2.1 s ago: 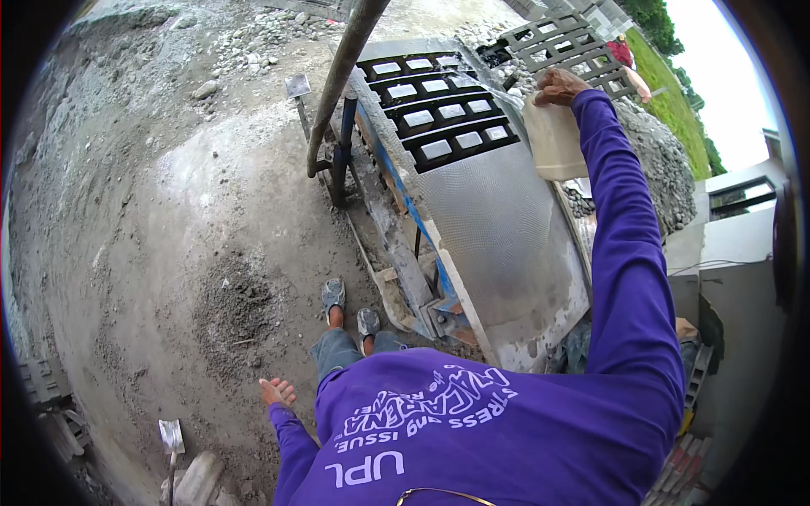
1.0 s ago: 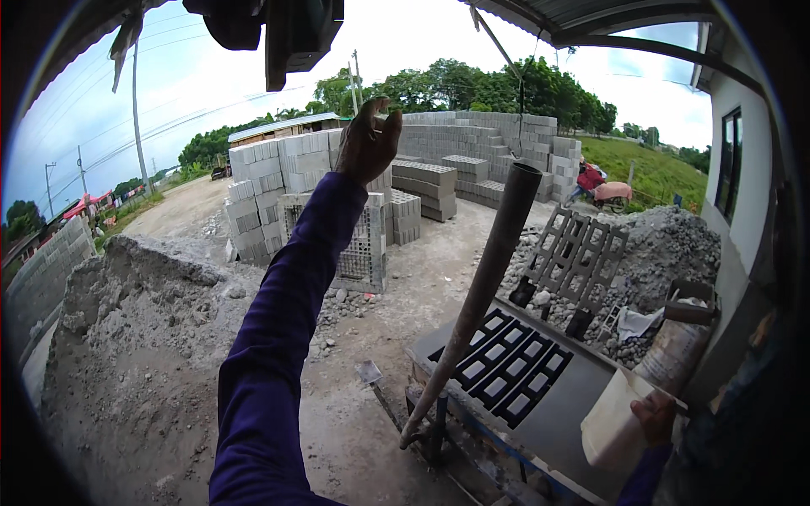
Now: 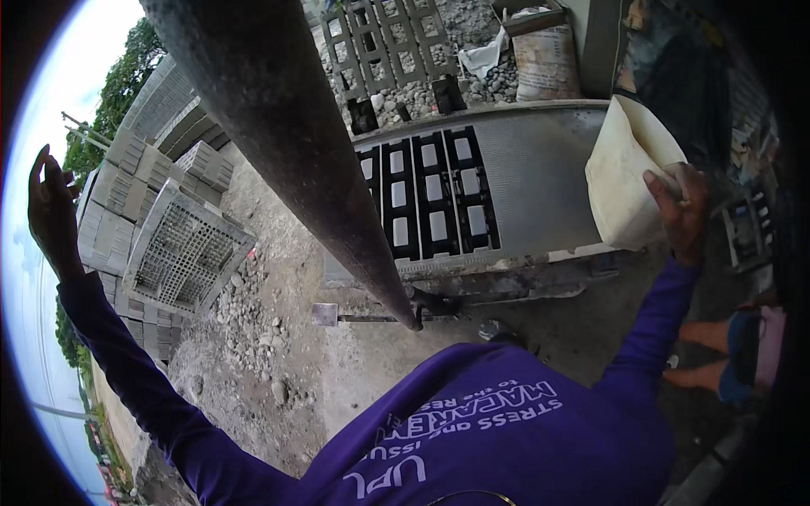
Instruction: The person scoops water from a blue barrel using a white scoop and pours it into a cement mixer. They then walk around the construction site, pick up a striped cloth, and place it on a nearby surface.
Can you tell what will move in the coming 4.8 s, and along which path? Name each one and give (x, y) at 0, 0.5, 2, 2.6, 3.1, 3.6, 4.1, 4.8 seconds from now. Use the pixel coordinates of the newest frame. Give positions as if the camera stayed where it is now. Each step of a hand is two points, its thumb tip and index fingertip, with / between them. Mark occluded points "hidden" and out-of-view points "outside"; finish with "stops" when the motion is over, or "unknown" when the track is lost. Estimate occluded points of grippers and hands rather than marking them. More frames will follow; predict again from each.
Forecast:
white plastic scoop: (630, 175) (548, 415) (393, 471) (379, 425) (375, 392) (370, 390) (358, 409) (321, 489)
left hand: (55, 160)/(49, 151) (371, 381)/(370, 381) (271, 392)/(275, 395) (290, 347)/(294, 350) (270, 324)/(272, 329) (275, 312)/(277, 317) (286, 308)/(290, 311) (279, 370)/(282, 369)
right hand: (651, 178)/(664, 178) (561, 410)/(577, 407) (382, 477)/(399, 479) (365, 429)/(382, 432) (356, 398)/(369, 403) (351, 395)/(364, 399) (342, 411)/(350, 418) (317, 485)/(326, 493)

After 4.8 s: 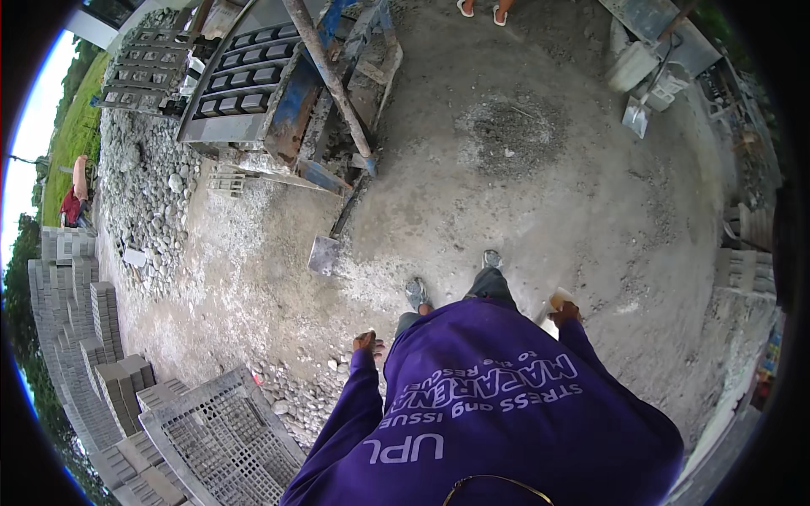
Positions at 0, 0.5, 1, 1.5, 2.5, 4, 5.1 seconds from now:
white plastic scoop: (554, 311) (600, 322) (626, 295) (654, 282) (715, 194) (730, 127) (698, 41)
left hand: (372, 331)/(375, 333) (477, 225)/(474, 230) (527, 206)/(522, 215) (631, 133)/(626, 136) (664, 122)/(660, 126) (695, 86)/(693, 87) (680, 42)/(681, 45)
right hand: (548, 315)/(560, 307) (588, 328)/(595, 329) (625, 301)/(630, 306) (646, 282)/(650, 291) (715, 203)/(717, 207) (732, 131)/(733, 134) (701, 47)/(701, 47)

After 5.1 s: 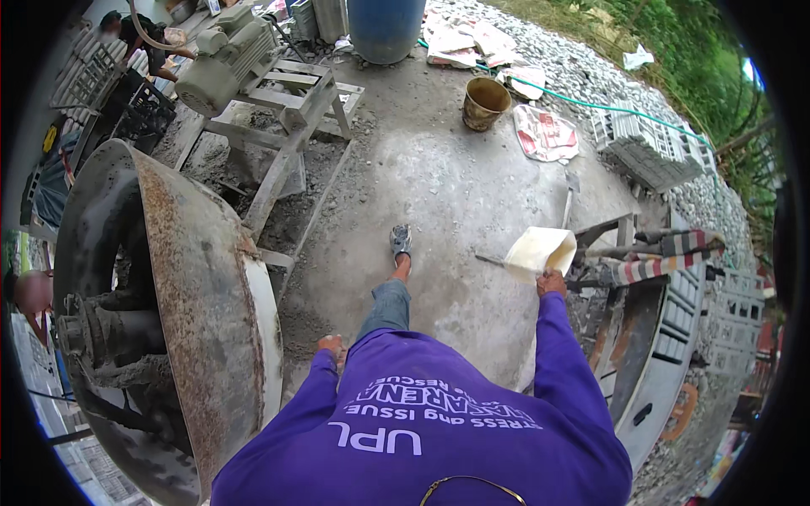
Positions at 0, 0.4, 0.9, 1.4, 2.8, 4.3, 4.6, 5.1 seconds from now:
white plastic scoop: (540, 253) (516, 211) (486, 45) outside hidden hidden hidden hidden
striped cloth: (664, 257) (664, 257) (664, 257) (664, 257) (664, 257) (753, 218) (701, 217) (643, 146)
left hand: (339, 336)/(340, 342) (346, 194)/(349, 200) (357, 138)/(357, 145) (366, 97)/(368, 103) (500, 83)/(493, 90) (716, 199)/(713, 214) (697, 202)/(691, 212) (664, 136)/(668, 145)
right hand: (539, 279)/(544, 277) (525, 205)/(532, 204) (491, 42)/(495, 42) outside (521, 232)/(512, 244) unknown

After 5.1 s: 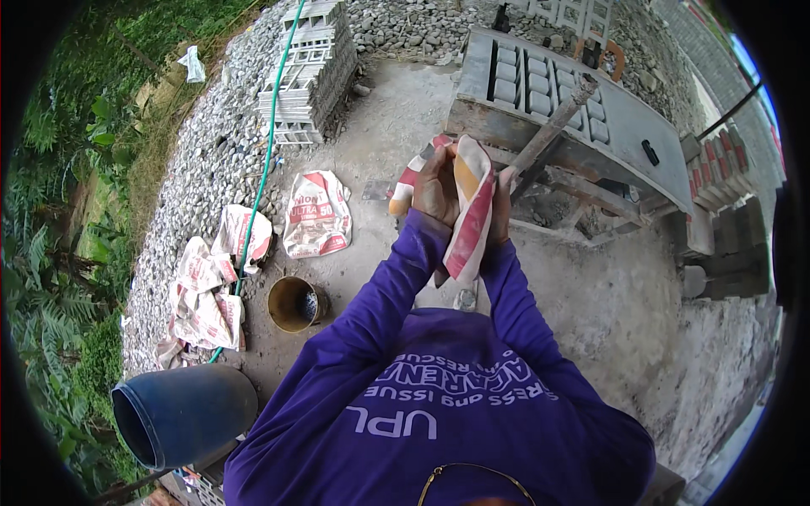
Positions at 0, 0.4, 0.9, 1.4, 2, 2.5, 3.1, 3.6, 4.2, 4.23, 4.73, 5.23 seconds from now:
striped cloth: (463, 202) (408, 235) (426, 212) (472, 204) (522, 284) (578, 306) (591, 352) (596, 353) (632, 297) (631, 288) (529, 90) (565, 143)
left hand: (442, 147)/(459, 144) (383, 137)/(381, 136) (431, 176)/(429, 165) (465, 144)/(487, 161) (556, 258)/(554, 247) (601, 298)/(602, 305) (630, 343)/(621, 341) (633, 350)/(630, 350) (666, 265)/(660, 266) (669, 253)/(662, 254) (572, 22)/outside (617, 93)/(599, 87)
right hand: (508, 168)/(468, 147) (416, 173)/(408, 192) (427, 164)/(425, 162) (502, 175)/(488, 174) (574, 261)/(555, 245) (630, 353)/(624, 307) (615, 344)/(621, 344) (610, 363)/(611, 358) (645, 293)/(649, 288) (645, 290)/(647, 285) (611, 341)/(604, 345) (684, 344)/(676, 344)

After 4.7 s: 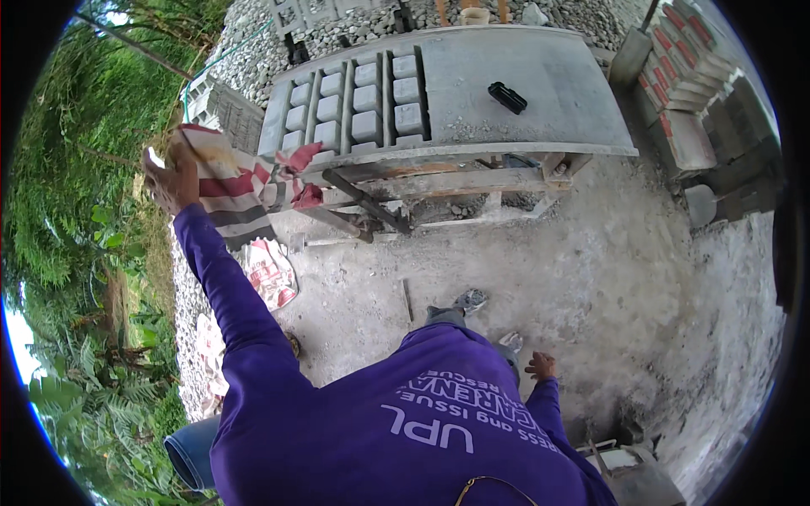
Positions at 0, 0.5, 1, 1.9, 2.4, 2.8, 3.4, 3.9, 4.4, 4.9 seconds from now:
striped cloth: (240, 185) (303, 203) (342, 200) (342, 200) (342, 200) (275, 222) (396, 262) (396, 262) (396, 262) (403, 259)
left hand: (177, 142)/(148, 156) (257, 151)/(262, 146) (707, 363)/(705, 361) (439, 261)/(437, 264) (227, 201)/(224, 212) (183, 190)/(186, 200) (396, 219)/(384, 225) (491, 304)/(491, 308) (466, 312)/(470, 310) (473, 284)/(476, 283)
right hand: (534, 353)/(531, 356) (657, 339)/(647, 337) (689, 366)/(677, 346) (633, 348)/(626, 352) (628, 315)/(625, 320) (620, 321)/(615, 325) (662, 326)/(655, 331) (671, 326)/(667, 331) (484, 239)/(489, 240) (414, 263)/(417, 257)

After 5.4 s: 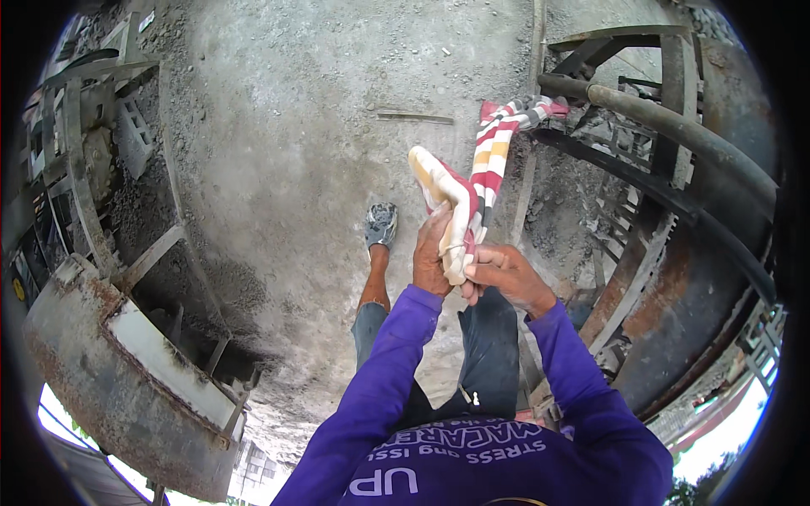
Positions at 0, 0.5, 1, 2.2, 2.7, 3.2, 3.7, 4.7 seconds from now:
striped cloth: (468, 190) (290, 261) (292, 290) hidden hidden hidden hidden hidden
short flat metal bar: (415, 118) (416, 111) (494, 259) (526, 328) (102, 337) (38, 244) (40, 137) hidden
left hand: (463, 242)/(447, 210) (252, 326)/(247, 308) (221, 347)/(222, 313) (376, 313)/(365, 283) (97, 326)/(115, 303) (123, 309)/(141, 293) (183, 362)/(200, 353) (244, 332)/(255, 318)
right hand: (472, 263)/(462, 277) (445, 117)/(445, 109) (503, 277)/(511, 277) (525, 341)/(527, 339) (130, 387)/(152, 374) (53, 265)/(62, 259) (45, 157)/(55, 154) (155, 125)/(156, 123)

